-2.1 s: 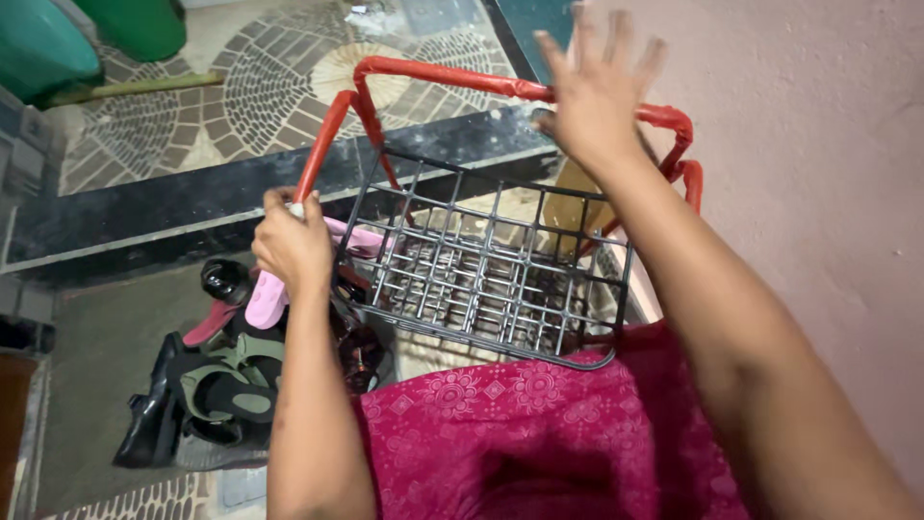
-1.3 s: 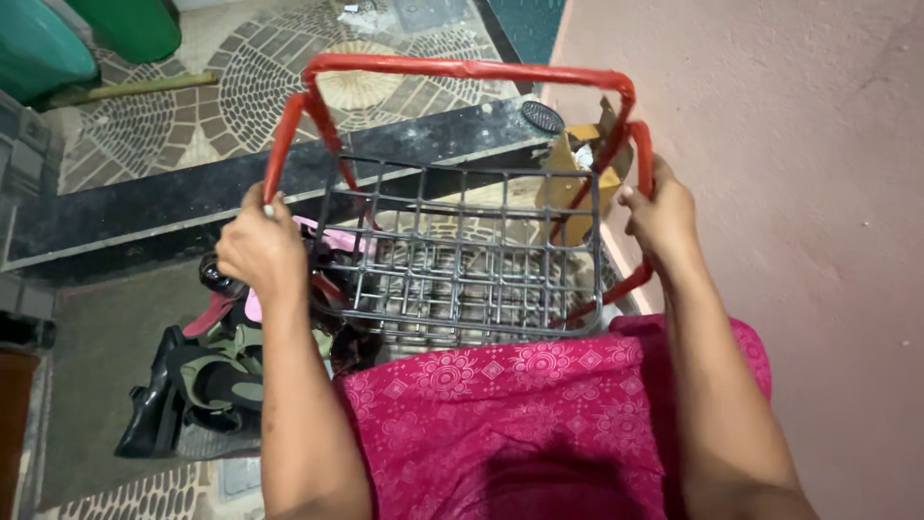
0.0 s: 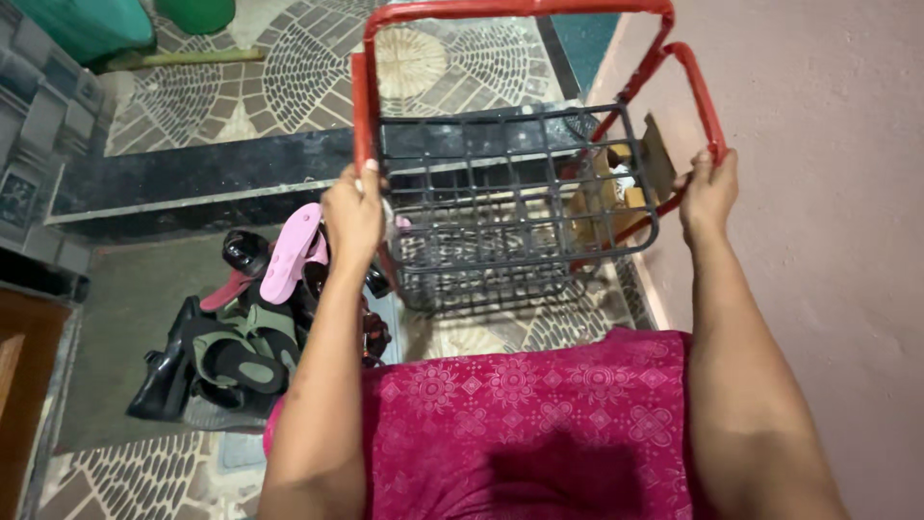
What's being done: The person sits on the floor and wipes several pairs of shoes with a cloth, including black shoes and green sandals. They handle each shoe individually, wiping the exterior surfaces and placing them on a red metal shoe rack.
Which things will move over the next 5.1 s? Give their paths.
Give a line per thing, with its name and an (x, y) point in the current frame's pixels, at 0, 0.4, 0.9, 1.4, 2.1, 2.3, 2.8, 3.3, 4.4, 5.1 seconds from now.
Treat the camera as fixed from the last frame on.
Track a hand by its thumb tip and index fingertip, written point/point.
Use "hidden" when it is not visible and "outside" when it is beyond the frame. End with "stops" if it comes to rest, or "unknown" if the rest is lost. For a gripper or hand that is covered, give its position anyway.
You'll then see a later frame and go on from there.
red metal shoe rack: (513, 185) (481, 195) (524, 184) (517, 195) (513, 183) (508, 174) (498, 168) (500, 165) (508, 180) (498, 179)
white cloth: (384, 217) (338, 170) (368, 198) (379, 230) (379, 281) (379, 267) (383, 246) hidden (387, 257) (395, 242)
pink flip-flop: (396, 245) (396, 245) (396, 245) (396, 245) (396, 245) (396, 245) (300, 183) (288, 175) (324, 240) (324, 240)
left hand: (370, 168)/(374, 184) (350, 150)/(333, 168) (337, 139)/(344, 161) (366, 175)/(380, 188) (355, 257)/(358, 255) (365, 248)/(366, 245) (366, 220)/(360, 209) (313, 208)/(322, 216) (382, 193)/(363, 177) (380, 198)/(351, 161)
right hand: (704, 152)/(701, 158) (675, 163)/(668, 168) (818, 147)/(798, 163) (708, 146)/(709, 150) (412, 292)/(378, 227) (399, 270)/(358, 224) (409, 252)/(363, 219) (415, 244)/(370, 211) (562, 236)/(557, 194) (551, 232)/(541, 207)

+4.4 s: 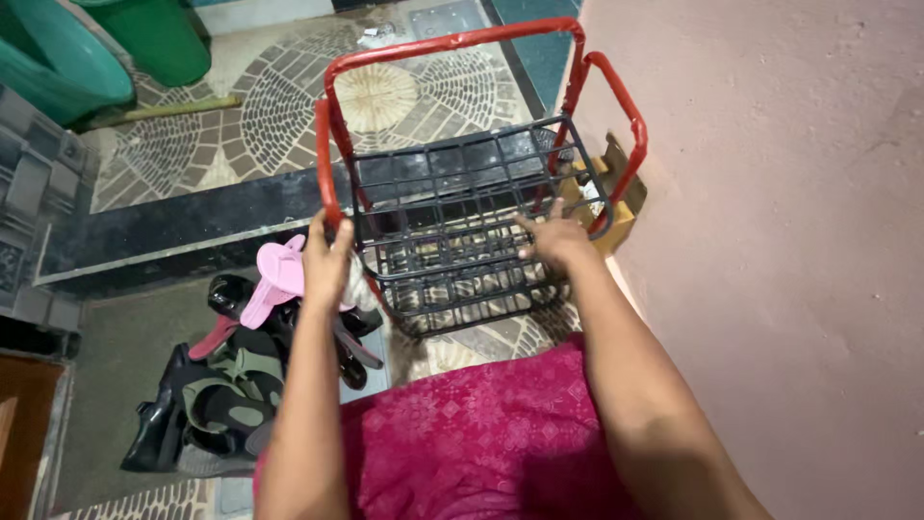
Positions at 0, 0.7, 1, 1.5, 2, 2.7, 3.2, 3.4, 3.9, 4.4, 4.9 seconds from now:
white cloth: (357, 286) (366, 272) (347, 289) (185, 322) (165, 348) hidden hidden hidden (238, 309) (397, 279) (465, 302)
black strap shoe: hidden hidden hidden hidden hidden hidden hidden hidden (282, 313) (350, 186) (451, 222)
left hand: (346, 228)/(329, 214) (348, 232)/(318, 200) (327, 251)/(320, 235) (136, 335)/(144, 329) (152, 354)/(153, 360) (338, 388)/(322, 372) (329, 375)/(318, 374) (317, 368)/(311, 371) (246, 296)/(219, 298) (396, 256)/(384, 262) (481, 266)/(475, 250)
right hand: (523, 253)/(516, 214) (515, 250)/(504, 227) (505, 245)/(503, 220) (417, 300)/(409, 291) (407, 332)/(391, 313) (404, 335)/(387, 314) (417, 328)/(406, 304) (420, 328)/(408, 303) (405, 320)/(406, 299) (470, 210)/(474, 206) (475, 244)/(492, 218)

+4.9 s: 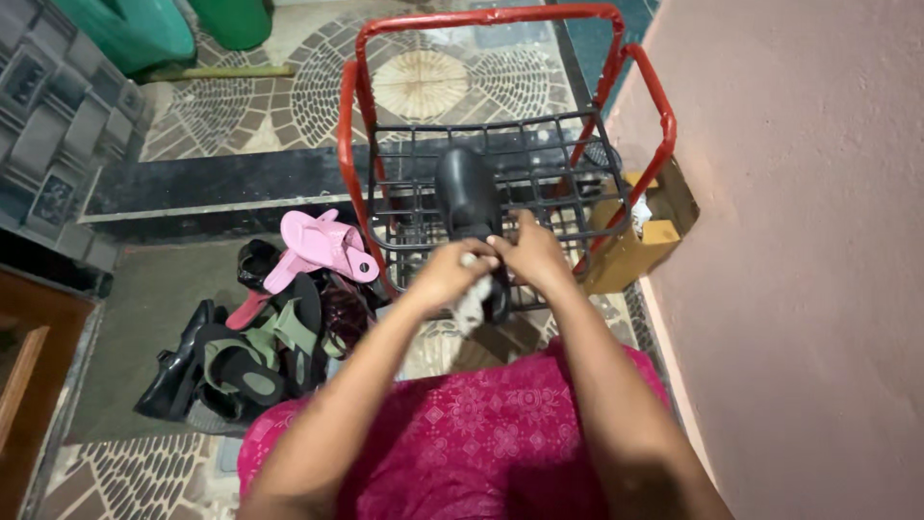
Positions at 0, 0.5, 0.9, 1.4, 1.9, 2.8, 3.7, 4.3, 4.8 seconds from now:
white cloth: (472, 300) (447, 258) (374, 256) (397, 211) (526, 186) (468, 185) (304, 129) (270, 112) (88, 114)
black strap shoe: (471, 217) (448, 207) (473, 193) (476, 204) (453, 189) (507, 221) (485, 204) (479, 197) (471, 202)
left hand: (494, 266)/(491, 248) (443, 229)/(421, 190) (355, 230)/(365, 230) (391, 218)/(374, 196) (507, 220)/(523, 188) (446, 194)/(457, 174) (341, 179)/(303, 158) (317, 166)/(269, 172) (259, 204)/(226, 188)
right hand: (492, 243)/(514, 218) (461, 253)/(495, 230) (488, 233)/(523, 192) (519, 242)/(531, 164) (504, 215)/(527, 160) (554, 213)/(566, 180) (548, 195)/(547, 200) (510, 212)/(544, 169) (507, 244)/(518, 227)

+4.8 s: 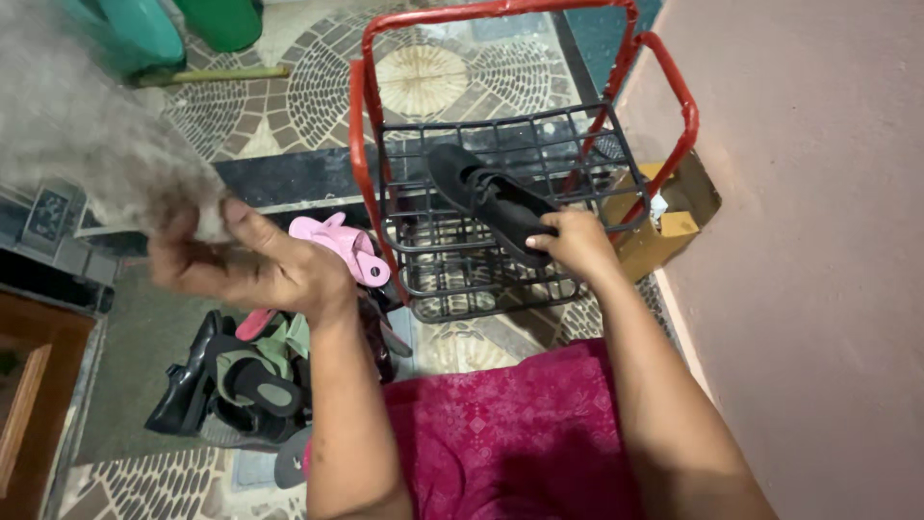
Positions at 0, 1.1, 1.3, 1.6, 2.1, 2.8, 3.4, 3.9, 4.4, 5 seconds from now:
white cloth: (94, 137) (424, 191) (264, 190) (499, 276) (258, 186) (268, 178) (329, 147) (277, 194) (243, 196) (364, 158)
black strap shoe: (491, 202) (482, 195) (483, 194) (484, 192) (483, 191) (504, 195) (496, 181) (501, 176) (497, 176) (492, 182)
left hand: (281, 221)/(245, 208) (396, 200)/(396, 183) (357, 188)/(348, 172) (470, 242)/(472, 233) (291, 220)/(280, 235) (337, 186)/(317, 179) (385, 194)/(361, 173) (359, 198)/(311, 173) (339, 210)/(311, 187) (399, 205)/(385, 177)
right hand: (531, 244)/(541, 226) (528, 231)/(532, 225) (530, 229)/(534, 226) (529, 228)/(537, 225) (512, 257)/(524, 231) (569, 237)/(570, 206) (574, 214)/(569, 192) (577, 193)/(570, 190) (573, 190)/(567, 186) (575, 203)/(564, 184)

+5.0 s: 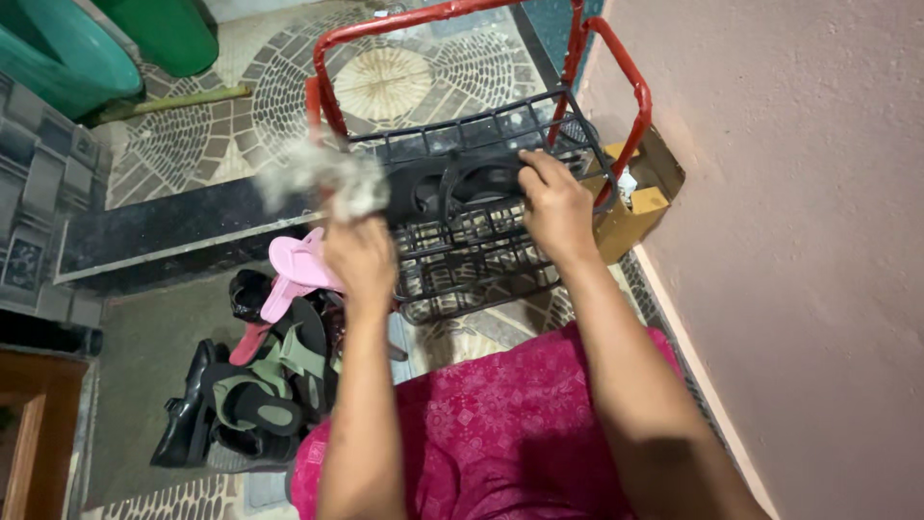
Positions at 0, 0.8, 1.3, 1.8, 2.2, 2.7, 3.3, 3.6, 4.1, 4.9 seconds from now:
white cloth: (325, 178) (459, 228) (408, 248) (345, 176) (60, 285) (209, 151) (350, 166) (487, 177) (311, 196) (424, 190)
black strap shoe: (455, 185) (455, 190) (453, 195) (459, 198) (459, 209) (460, 192) (478, 165) (484, 166) (485, 168) (439, 211)
left hand: (365, 219)/(349, 193) (431, 237)/(428, 223) (396, 233)/(381, 221) (371, 221)/(342, 203) (165, 283)/(87, 312) (213, 238)/(191, 228) (329, 211)/(306, 188) (474, 245)/(462, 245) (371, 202)/(350, 194) (438, 213)/(424, 184)
right hand: (538, 195)/(524, 179) (530, 200)/(528, 181) (521, 213)/(526, 184) (520, 219)/(534, 200) (516, 224)/(536, 207) (517, 210)/(538, 207) (519, 194)/(535, 198) (511, 197)/(534, 199) (514, 201)/(535, 199) (486, 230)/(502, 218)

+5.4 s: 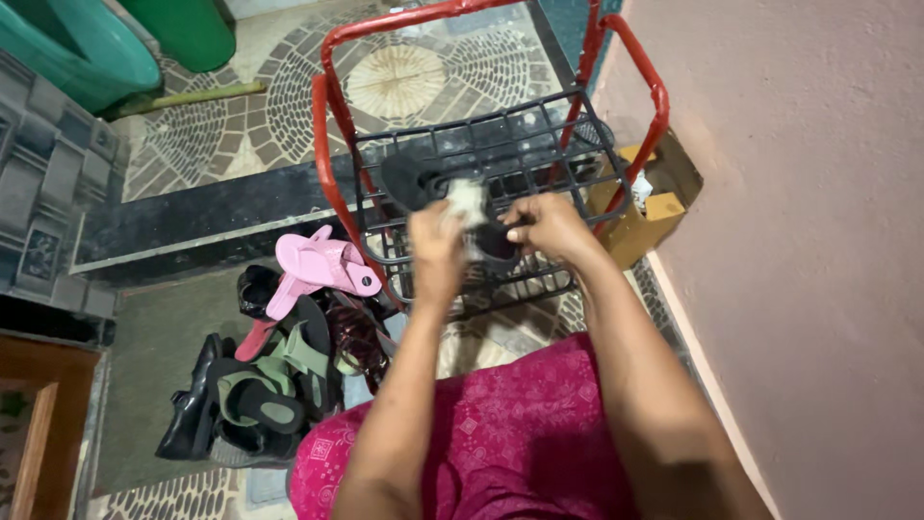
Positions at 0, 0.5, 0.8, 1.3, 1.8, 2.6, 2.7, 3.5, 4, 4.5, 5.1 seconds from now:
white cloth: (465, 205) (526, 233) (419, 227) (410, 215) (373, 211) (377, 218) (375, 220) (425, 218) (390, 216) (403, 227) (379, 228)
black strap shoe: (448, 205) (454, 204) (460, 220) (480, 234) (469, 231) (455, 236) (453, 229) (466, 227) (457, 242) (467, 238) (468, 229)
left hand: (454, 239)/(461, 214) (531, 272)/(531, 255) (421, 236)/(418, 225) (403, 218)/(397, 197) (382, 219)/(371, 203) (383, 228)/(376, 212) (385, 232)/(375, 217) (435, 256)/(440, 222) (389, 224)/(384, 205) (420, 241)/(421, 223) (385, 243)/(381, 219)
right hand: (513, 236)/(510, 228) (530, 234)/(517, 220) (529, 235)/(524, 225) (549, 215)/(547, 209) (546, 207)/(546, 201) (473, 268)/(476, 254) (468, 249)/(473, 244) (483, 244)/(487, 224) (487, 265)/(488, 245) (485, 260)/(484, 237) (527, 215)/(557, 204)

